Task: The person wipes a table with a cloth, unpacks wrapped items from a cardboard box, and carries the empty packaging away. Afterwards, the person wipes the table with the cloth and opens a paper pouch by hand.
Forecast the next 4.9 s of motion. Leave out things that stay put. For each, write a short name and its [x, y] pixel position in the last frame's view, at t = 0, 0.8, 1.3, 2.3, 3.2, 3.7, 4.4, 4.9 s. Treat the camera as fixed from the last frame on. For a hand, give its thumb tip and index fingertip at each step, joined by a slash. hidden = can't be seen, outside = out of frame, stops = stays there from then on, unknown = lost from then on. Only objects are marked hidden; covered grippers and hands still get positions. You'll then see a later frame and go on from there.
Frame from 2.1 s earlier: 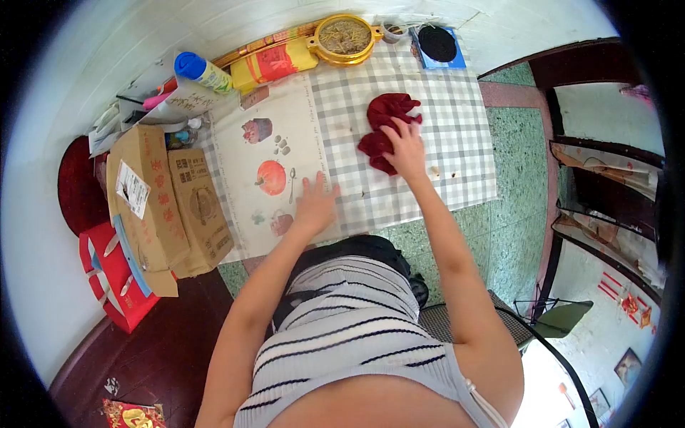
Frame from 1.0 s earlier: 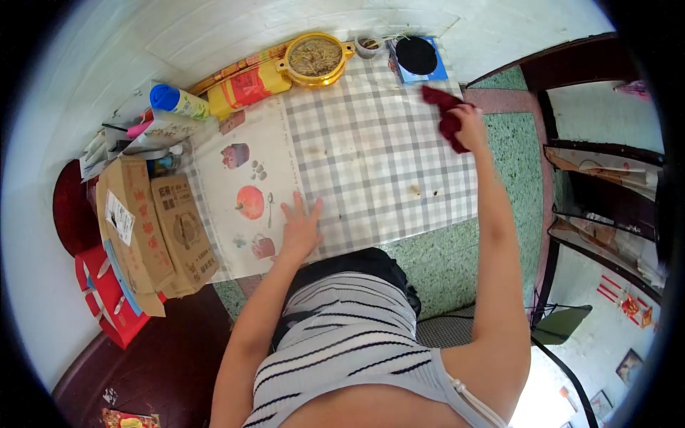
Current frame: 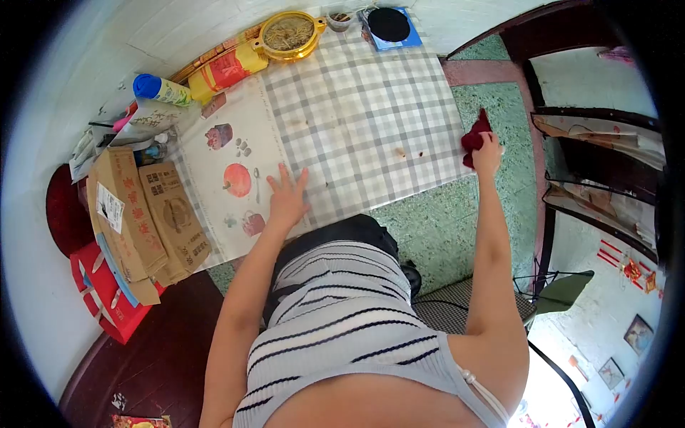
dark red cloth: [475, 139] [463, 154] [258, 142] [203, 193] [254, 206] [201, 198] [246, 189] [184, 145]
left hand: [306, 208]/[306, 169] [257, 235]/[243, 211] [251, 250]/[239, 227] [231, 242]/[226, 223] [190, 231]/[186, 217] [183, 231]/[190, 215] [202, 213]/[197, 202] [232, 225]/[219, 200]
right hand: [475, 149]/[475, 135] [468, 157]/[475, 143] [252, 168]/[246, 144] [238, 208]/[221, 203] [288, 221]/[277, 218] [244, 166]/[241, 144] [277, 195]/[264, 179] [198, 154]/[184, 155]

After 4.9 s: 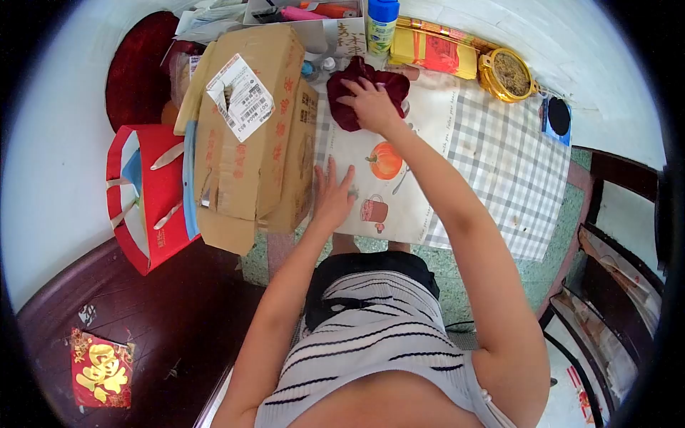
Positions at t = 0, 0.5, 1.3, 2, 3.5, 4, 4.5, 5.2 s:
dark red cloth: [366, 92] [435, 107] [388, 132] [357, 211] [395, 172] stops
cardboard box with white shipping label: [244, 128] [244, 128] [244, 128] [244, 128] [294, 133] [374, 156] [422, 176] [421, 180]
left hand: [351, 198]/[352, 166] [351, 198]/[352, 165] [349, 203]/[352, 175] [340, 215]/[336, 212] [266, 190]/[212, 143] [332, 217]/[322, 140] [406, 201]/[414, 153] [429, 176]/[445, 149]
right hand: [360, 108]/[342, 97] [430, 113]/[436, 88] [389, 124]/[394, 109] [370, 242]/[363, 238] [309, 152]/[332, 113] [408, 195]/[420, 160] [435, 205]/[449, 194] [445, 197]/[446, 200]

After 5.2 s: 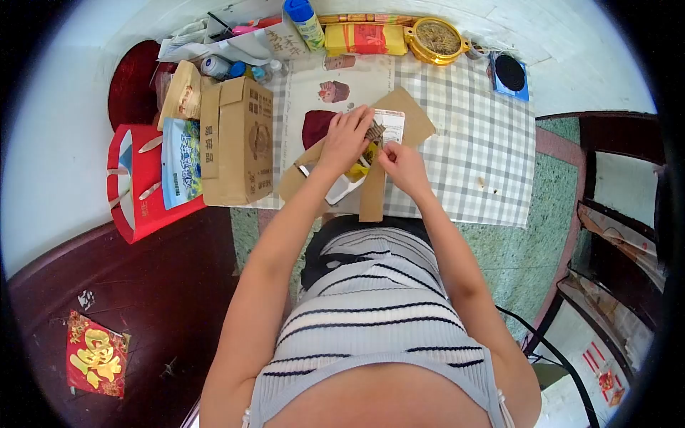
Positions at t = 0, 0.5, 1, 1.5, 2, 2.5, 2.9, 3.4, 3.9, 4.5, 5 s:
cardboard box with white shipping label: [366, 150] [365, 150] [360, 155] [344, 151] [345, 105] [316, 112] [287, 109] [268, 107] [258, 121] [254, 131] [254, 128]
left hand: [365, 141]/[371, 111] [366, 131]/[370, 111] [379, 134]/[399, 121] [337, 136]/[353, 117] [311, 99]/[326, 69] [291, 133]/[277, 100] [244, 128]/[245, 104] [213, 125]/[201, 101] [218, 131]/[207, 114] [211, 141]/[200, 132] [222, 140]/[212, 130]
right hand: [379, 155]/[385, 160] [386, 158]/[390, 166] [381, 163]/[386, 166] [427, 111]/[430, 104] [380, 89]/[407, 65] [277, 84]/[285, 66] [241, 90]/[250, 79] [239, 90]/[244, 78] [216, 98]/[221, 87] [224, 104]/[222, 92] [217, 105]/[218, 95]

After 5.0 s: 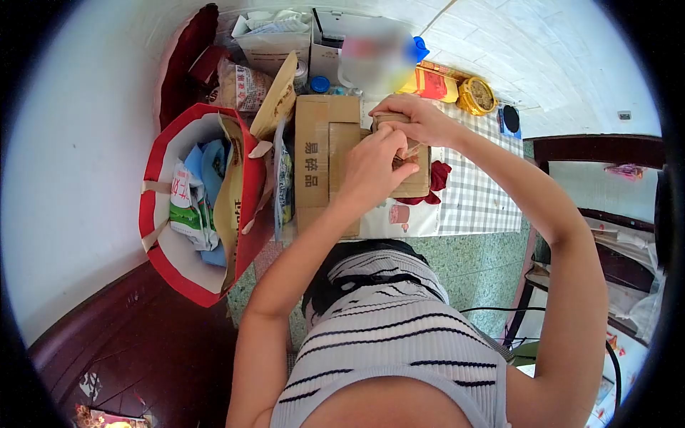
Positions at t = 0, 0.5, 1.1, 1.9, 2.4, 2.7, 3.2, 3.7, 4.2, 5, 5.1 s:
cardboard box with white shipping label: [405, 158] [381, 148] [384, 155] [416, 149] [458, 138] [459, 134] [415, 172] [410, 179] [416, 181] [410, 186] [411, 185]
left hand: [415, 168]/[397, 154] [400, 163]/[377, 149] [344, 163]/[325, 161] [424, 165]/[378, 129] [439, 159]/[413, 141] [447, 151]/[425, 124] [430, 194]/[422, 169] [432, 200]/[430, 188] [433, 202]/[431, 191] stops
right hand: [386, 127]/[376, 113] [354, 107]/[344, 104] [314, 127]/[324, 124] [393, 96]/[383, 93] [492, 126]/[501, 121] [523, 120]/[523, 123] [457, 164]/[462, 154] [414, 165]/[414, 154] [439, 166]/[443, 163] [446, 175]/[448, 180] [451, 176]/[452, 183]

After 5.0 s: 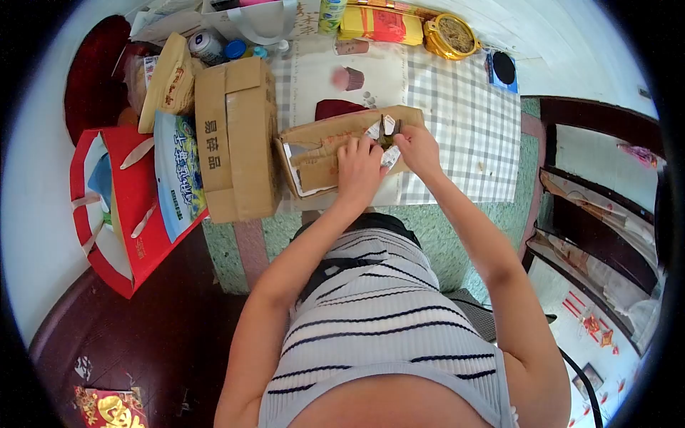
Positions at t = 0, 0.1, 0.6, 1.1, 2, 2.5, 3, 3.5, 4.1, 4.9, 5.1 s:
cardboard box with white shipping label: [348, 150] [348, 150] [349, 150] [353, 148] [357, 137] [353, 141] [354, 144] [354, 140] [355, 144] [359, 143] [358, 139]
left hand: [384, 169]/[379, 155] [385, 168]/[379, 153] [384, 175]/[383, 166] [382, 173]/[375, 144] [363, 143]/[363, 141] [369, 150]/[363, 146] [351, 145]/[346, 145] [362, 141]/[358, 139] [356, 149]/[353, 143] [355, 162]/[344, 159] [342, 144]/[335, 141]
right hand: [397, 135]/[402, 141] [403, 136]/[408, 144] [408, 145]/[418, 155] [420, 162]/[417, 162] [388, 144]/[385, 140] [379, 154]/[384, 146] [382, 150]/[380, 143] [384, 160]/[380, 157] [364, 178]/[358, 172] [360, 175]/[366, 166] [368, 185]/[367, 179]

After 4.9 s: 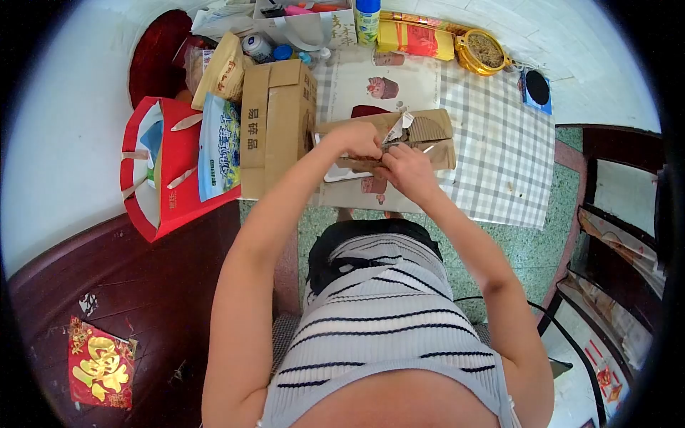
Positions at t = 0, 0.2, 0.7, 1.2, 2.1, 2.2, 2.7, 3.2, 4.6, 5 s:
cardboard box with white shipping label: [383, 143] [382, 140] [376, 139] [385, 140] [416, 126] [415, 125] [402, 137] [399, 134] stops
cardboard box with black printed characters: [276, 127] [276, 127] [276, 127] [276, 127] [276, 127] [276, 127] [276, 127] [276, 127] [294, 130] [285, 130]
torn strip of taped cardboard: hidden hidden [440, 147] [481, 180] [443, 173] [439, 172] [433, 192] stops
left hand: [378, 161]/[369, 158] [369, 145]/[364, 142] [356, 142]/[362, 132] [364, 143]/[362, 132] [410, 163]/[410, 131] [409, 166]/[404, 134] [424, 179]/[417, 153] [405, 170]/[391, 111] [247, 148]/[252, 126] [245, 158]/[244, 140]
right hand: [381, 172]/[387, 164] [386, 181]/[386, 175] [456, 147]/[451, 144] [505, 150]/[520, 146] [449, 138]/[448, 145] [452, 135]/[449, 143] [436, 154]/[459, 135] [467, 132]/[465, 131] [329, 115]/[330, 107] [320, 112]/[316, 92]

